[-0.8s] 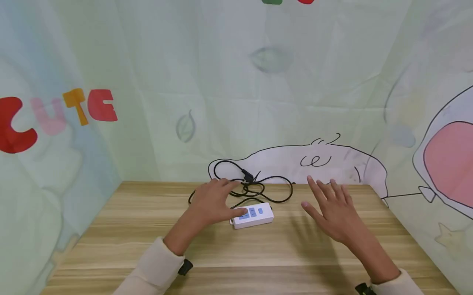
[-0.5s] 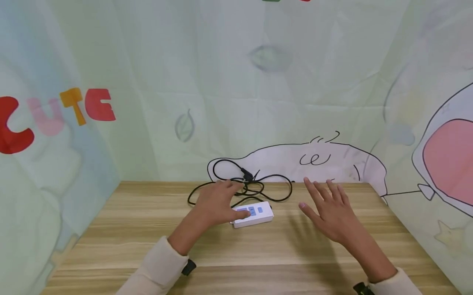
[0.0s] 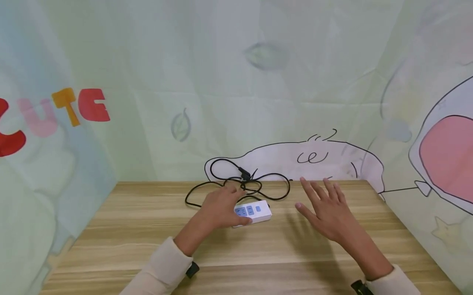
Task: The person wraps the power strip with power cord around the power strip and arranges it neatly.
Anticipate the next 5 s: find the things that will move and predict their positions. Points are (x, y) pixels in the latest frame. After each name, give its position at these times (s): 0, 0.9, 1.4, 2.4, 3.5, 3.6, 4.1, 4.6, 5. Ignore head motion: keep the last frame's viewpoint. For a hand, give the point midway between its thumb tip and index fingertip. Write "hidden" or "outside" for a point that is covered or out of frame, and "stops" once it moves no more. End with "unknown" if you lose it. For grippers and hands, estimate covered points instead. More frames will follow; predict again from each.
white power strip with black cord: (251, 212) (251, 212) (251, 212) (254, 214) (253, 216) (254, 215) (255, 211) (261, 208) (263, 205)
left hand: (240, 205) (242, 215) (242, 217) (241, 219) (240, 219) (241, 219) (243, 214) (250, 212) (253, 210)
right hand: (290, 190) (286, 194) (282, 198) (272, 203) (274, 196) (273, 196) (272, 194) (269, 191) (269, 190)

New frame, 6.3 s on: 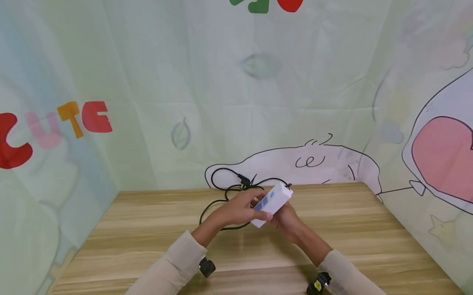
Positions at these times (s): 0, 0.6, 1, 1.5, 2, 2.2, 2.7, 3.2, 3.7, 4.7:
white power strip with black cord: (269, 203) (268, 199) (263, 194) (255, 190) (248, 185) (247, 185) (246, 191) (245, 193) (244, 193) (247, 201)
left hand: (263, 206) (262, 202) (256, 197) (247, 192) (239, 188) (237, 188) (234, 193) (232, 197) (232, 198) (235, 201)

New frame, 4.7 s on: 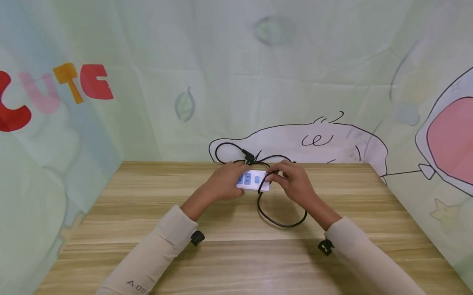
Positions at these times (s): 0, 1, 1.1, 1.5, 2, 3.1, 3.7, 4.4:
left hand: (239, 179) (247, 182) (247, 181) (249, 180) (249, 178) (245, 175) (240, 176) (238, 175)
right hand: (257, 176) (258, 167) (258, 166) (256, 167) (259, 175) (252, 181) (246, 183) (244, 183)

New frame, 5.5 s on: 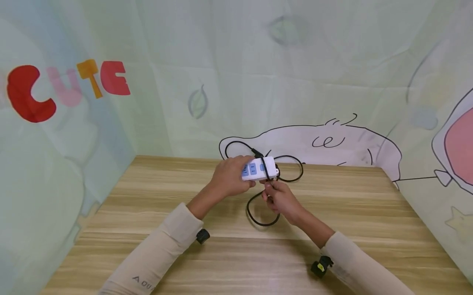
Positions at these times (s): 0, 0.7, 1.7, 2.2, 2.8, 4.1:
white power strip with black cord: (256, 170) (254, 166) (249, 161) (247, 163) (249, 174) (255, 187)
left hand: (245, 170) (243, 166) (237, 162) (234, 163) (236, 173) (246, 185)
right hand: (254, 183) (250, 189) (249, 197) (251, 193) (254, 187) (255, 173)

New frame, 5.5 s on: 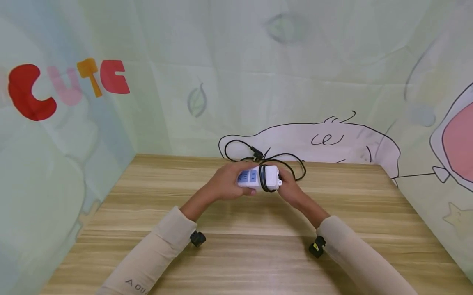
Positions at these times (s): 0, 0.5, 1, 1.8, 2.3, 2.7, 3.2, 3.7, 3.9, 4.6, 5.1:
white power strip with black cord: (256, 178) (257, 173) (256, 172) (256, 169) (257, 168) (258, 166) (258, 166) (252, 162) (249, 163) (247, 170) (249, 178)
left hand: (249, 178) (250, 174) (248, 172) (248, 169) (249, 169) (250, 167) (250, 166) (244, 163) (240, 163) (234, 172) (236, 179)
right hand: (255, 171) (259, 179) (256, 180) (255, 182) (254, 183) (254, 183) (254, 179) (255, 182) stops

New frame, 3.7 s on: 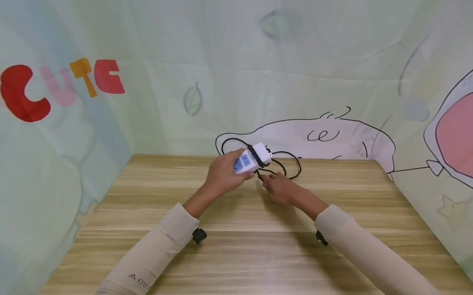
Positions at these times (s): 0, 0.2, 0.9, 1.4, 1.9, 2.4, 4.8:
white power strip with black cord: (249, 160) (245, 161) (244, 168) (245, 175) (250, 182) (252, 186) (260, 167)
left hand: (240, 161) (236, 161) (231, 170) (233, 177) (237, 180) (239, 183) (250, 169)

